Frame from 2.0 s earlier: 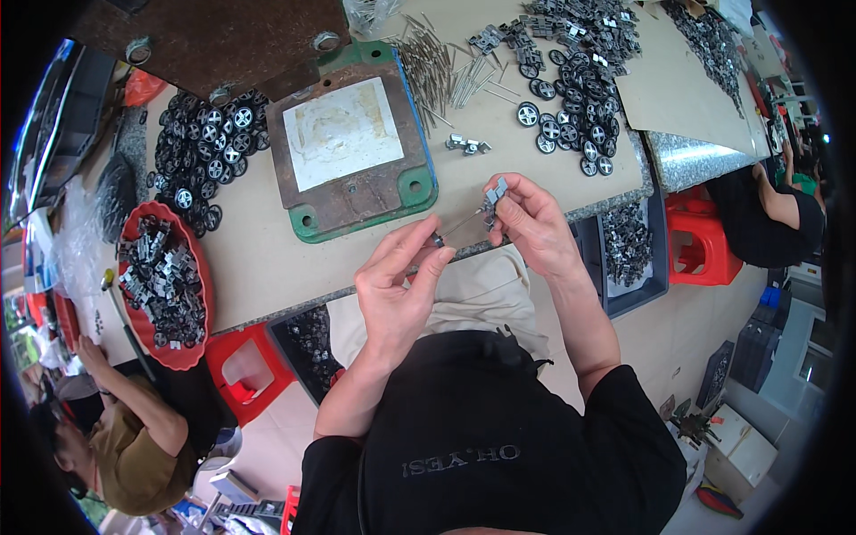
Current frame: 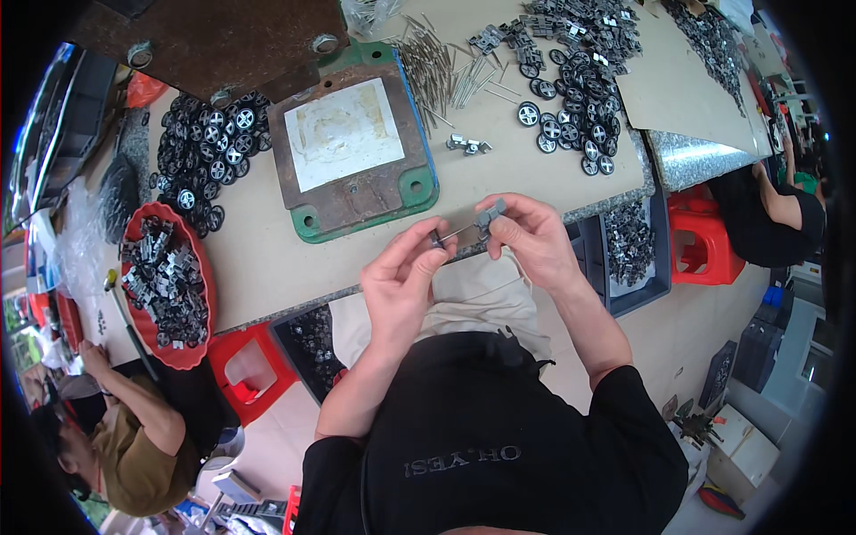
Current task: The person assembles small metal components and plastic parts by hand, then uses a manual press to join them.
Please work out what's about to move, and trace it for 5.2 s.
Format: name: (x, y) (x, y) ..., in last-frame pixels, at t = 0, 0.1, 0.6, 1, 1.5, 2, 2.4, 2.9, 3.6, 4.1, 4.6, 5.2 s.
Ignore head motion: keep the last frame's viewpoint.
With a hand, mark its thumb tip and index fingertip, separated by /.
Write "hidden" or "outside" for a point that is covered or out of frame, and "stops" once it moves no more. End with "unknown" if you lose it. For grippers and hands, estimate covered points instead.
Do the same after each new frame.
grey toy chassis with silver tabs: (490, 218) (491, 223) (487, 218) (473, 239) (457, 239) (445, 237) (449, 237) (452, 236) (448, 234) (151, 254) hidden hidden
black toy wheel: hidden hidden hidden hidden hidden (514, 150) (513, 155) (480, 220) (470, 221) hidden hidden hidden
left hand: (443, 249)/(437, 219) (444, 252)/(436, 221) (443, 248)/(435, 219) (455, 257)/(449, 223) (446, 245)/(448, 215) (427, 240)/(431, 215) (429, 240)/(433, 219) (435, 241)/(431, 220) (436, 244)/(426, 216) (160, 269)/(142, 261) (218, 172)/(203, 168) (156, 298)/(147, 286)
right hand: (494, 222)/(483, 210) (490, 223)/(482, 211) (491, 222)/(480, 212) (476, 243)/(466, 225) (494, 227)/(482, 191) (521, 158)/(520, 137) (515, 172)/(507, 144) (491, 228)/(464, 204) (477, 213)/(459, 221) (511, 179)/(506, 175) (509, 173)/(502, 171) (524, 166)/(515, 164)

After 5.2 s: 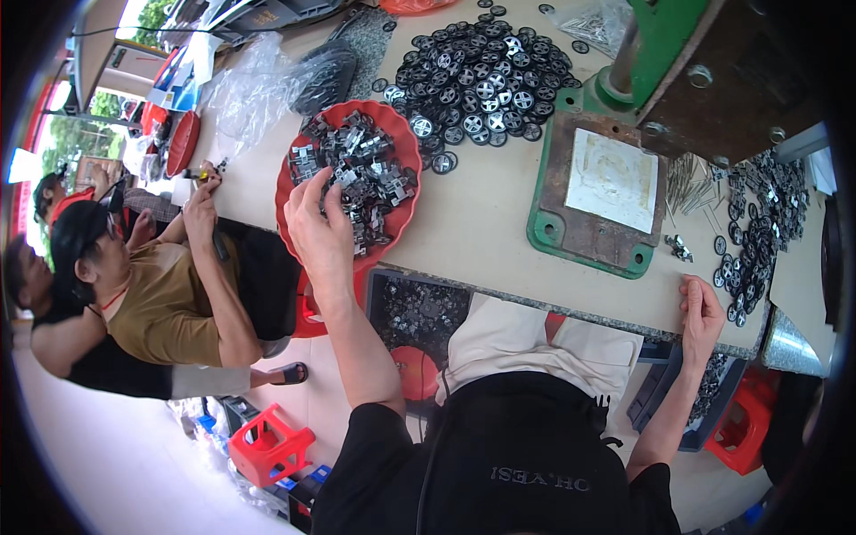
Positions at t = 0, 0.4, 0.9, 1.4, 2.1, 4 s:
grey toy chassis with silver tabs: hidden hidden hidden (493, 234) (606, 167) (621, 172)
black toy wheel: hidden hidden hidden (504, 201) (601, 143) (619, 157)
left hand: (333, 190)/(328, 173) (349, 186)/(345, 164) (339, 199)/(337, 177) (474, 230)/(476, 200) (596, 170)/(591, 150) (607, 173)/(601, 157)
right hand: (693, 283)/(686, 276) (696, 283)/(689, 278) (699, 281)/(692, 278) (595, 278)/(597, 259) (672, 216)/(674, 198) unknown

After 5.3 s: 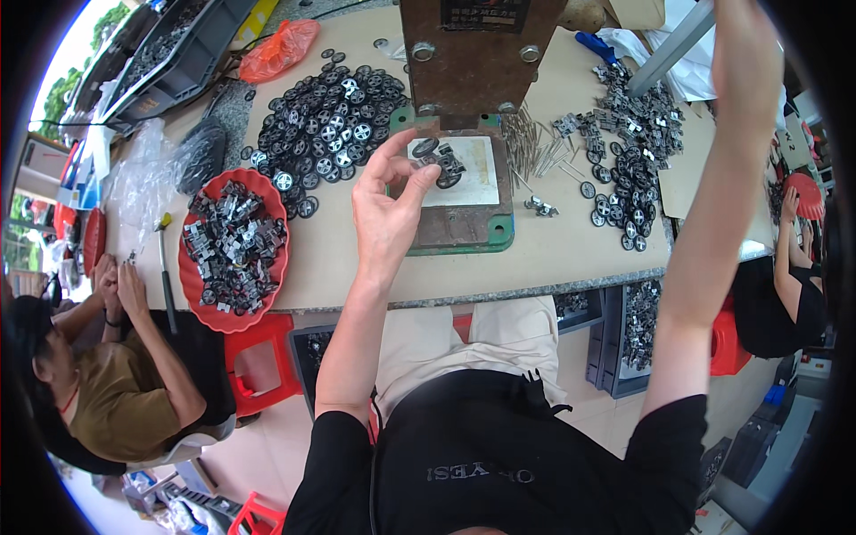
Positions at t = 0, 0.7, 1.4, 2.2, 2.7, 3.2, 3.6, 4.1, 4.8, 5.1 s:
grey toy chassis with silver tabs: (445, 163) (276, 199) hidden hidden hidden hidden hidden hidden hidden hidden
grey toy chassis with silver tabs: (540, 206) (546, 211) (550, 214) (550, 215) (550, 215) (550, 215) (550, 215) (550, 215) (547, 220) (545, 248)
black toy wheel: hidden hidden hidden (346, 172) (449, 255) (480, 268) (481, 267) (486, 272) stops
thin metal axle: hidden hidden hidden hidden (509, 246) (503, 257) (502, 259) (500, 270) (503, 269) (513, 268)
left hand: (431, 171)/(407, 138) (281, 211)/(262, 188) (354, 178)/(342, 164) (354, 177)/(336, 159) (447, 269)/(442, 221) (479, 282)/(470, 231) (479, 279)/(474, 232) (485, 284)/(483, 240) (482, 279)/(484, 251) (492, 284)/(491, 255)

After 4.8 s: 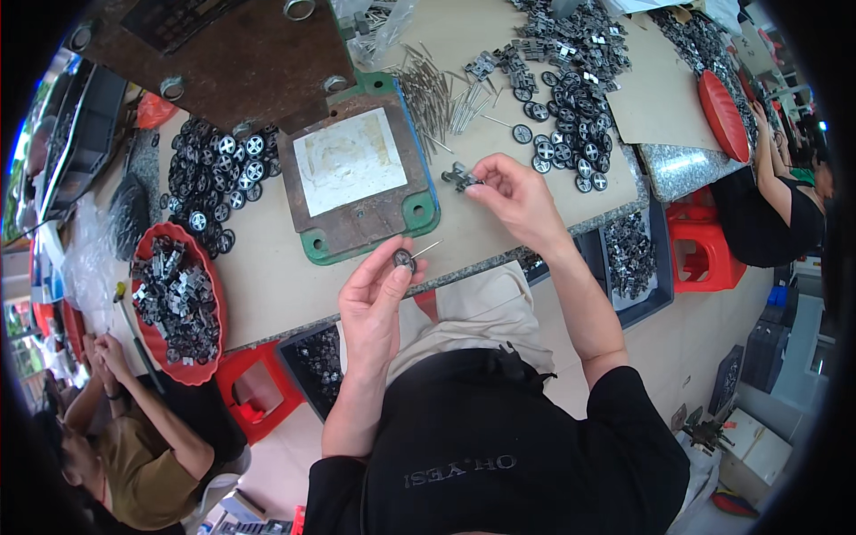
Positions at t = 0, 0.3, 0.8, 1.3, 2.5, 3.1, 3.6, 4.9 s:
grey toy chassis with silver tabs: (460, 177) (464, 210) (457, 218) (462, 224) (452, 241) (438, 251) (435, 258) (427, 257)
black toy wheel: (404, 259) (410, 260) (412, 261) (416, 267) (422, 272) (424, 265) hidden hidden
thin metal axle: (423, 250) (433, 246) (435, 248) (438, 255) (438, 263) (447, 257) stops
black toy wheel: (522, 134) (522, 134) (522, 134) (522, 134) (522, 134) (522, 134) (521, 132) (474, 202)
left hand: (403, 270)/(397, 238) (415, 272)/(404, 241) (421, 273)/(408, 243) (421, 278)/(410, 250) (426, 278)/(416, 249) (426, 275)/(410, 241) (415, 273)/(417, 249) (407, 272)/(414, 249)
right hand: (472, 193)/(472, 172) (479, 217)/(464, 199) (471, 226)/(458, 207) (470, 240)/(467, 217) (461, 256)/(458, 229) (447, 264)/(439, 248) (527, 141)/(530, 129) (486, 218)/(467, 192)

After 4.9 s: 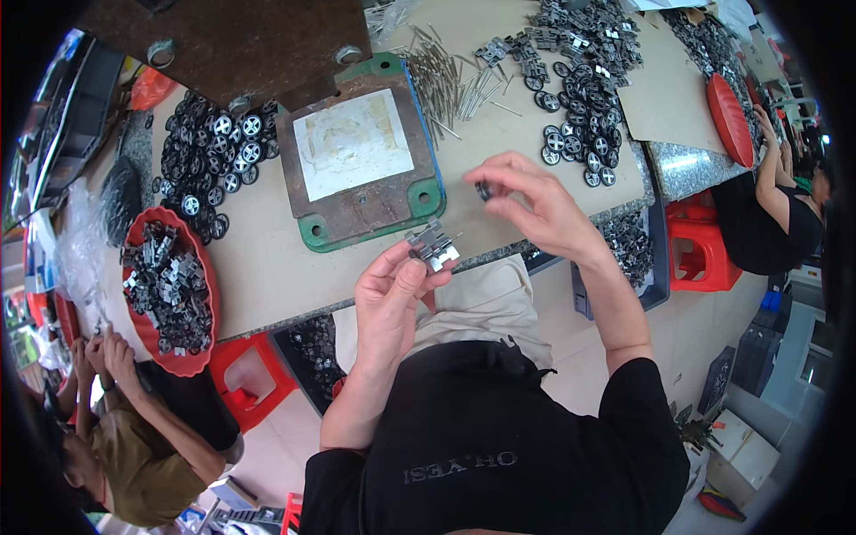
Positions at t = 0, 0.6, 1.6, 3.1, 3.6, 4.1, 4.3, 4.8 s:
grey toy chassis with silver tabs: (432, 246) (439, 249) (410, 245) (336, 124) (337, 138) (123, 297) hidden hidden
black toy wheel: (483, 190) (469, 234) (440, 242) (338, 112) (339, 129) hidden hidden hidden
left hand: (411, 261)/(418, 237) (416, 267)/(421, 243) (418, 265)/(404, 217) (339, 134)/(330, 125) (336, 141)/(326, 130) (129, 272)/(109, 266) (226, 184)/(214, 175) (251, 170)/(245, 163)
right hand: (495, 207)/(475, 179) (480, 244)/(454, 219) (439, 254)/(433, 229) unknown

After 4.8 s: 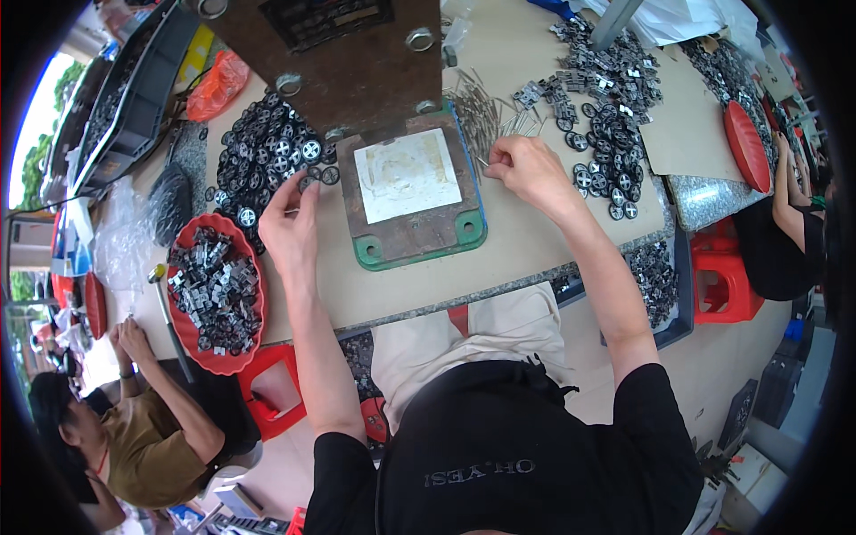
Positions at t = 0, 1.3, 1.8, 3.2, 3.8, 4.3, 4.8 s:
black toy wheel: (306, 183) (449, 276) (456, 275) (467, 268) (464, 271) stops
thin metal axle: (484, 163) (457, 270) hidden (490, 255) (486, 257) (489, 266) (489, 272)
grey toy chassis with silver tabs: (527, 95) (527, 95) (527, 95) (517, 230) (516, 236) (518, 245) (523, 266)
left hand: (312, 190)/(305, 182) (438, 285)/(444, 252) (448, 282)/(456, 250) (466, 276)/(465, 246) (467, 280)/(460, 250) (469, 289)/(464, 258) (473, 291)/(466, 262)
right hand: (497, 166)/(503, 163) (466, 269)/(467, 257) (544, 211)/(540, 195) (529, 231)/(511, 226) (525, 238)/(511, 227) (519, 258)/(509, 249) (521, 265)/(511, 253)

